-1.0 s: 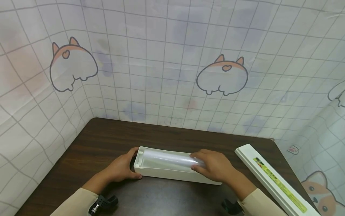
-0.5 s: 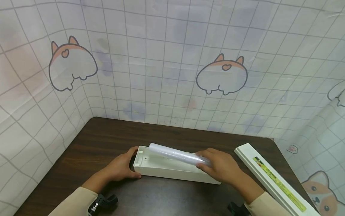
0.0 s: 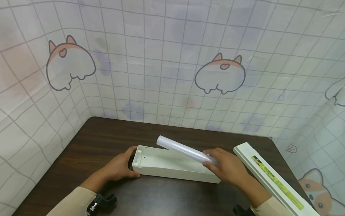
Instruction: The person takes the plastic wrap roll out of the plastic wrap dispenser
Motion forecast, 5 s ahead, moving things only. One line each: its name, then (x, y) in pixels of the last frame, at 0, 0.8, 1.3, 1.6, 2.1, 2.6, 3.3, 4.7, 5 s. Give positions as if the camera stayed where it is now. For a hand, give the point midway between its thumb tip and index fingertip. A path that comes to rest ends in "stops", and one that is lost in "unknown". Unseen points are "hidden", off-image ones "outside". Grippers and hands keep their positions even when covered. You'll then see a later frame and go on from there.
plastic wrap roll: (188, 151) (196, 151) (203, 151) (208, 151) (213, 151) (220, 151) (227, 152) (238, 154) (237, 155)
right hand: (202, 156) (210, 157) (218, 158) (221, 158) (226, 159) (231, 158) (237, 161) (247, 162) (245, 165)

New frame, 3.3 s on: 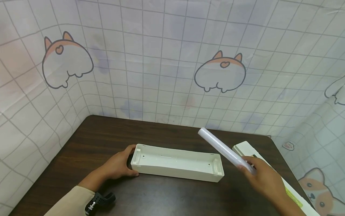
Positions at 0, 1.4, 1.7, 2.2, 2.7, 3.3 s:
plastic wrap roll: (226, 151) (237, 153) (236, 154) (237, 156) stops
right hand: (236, 160) (246, 161) (245, 164) (245, 165) stops

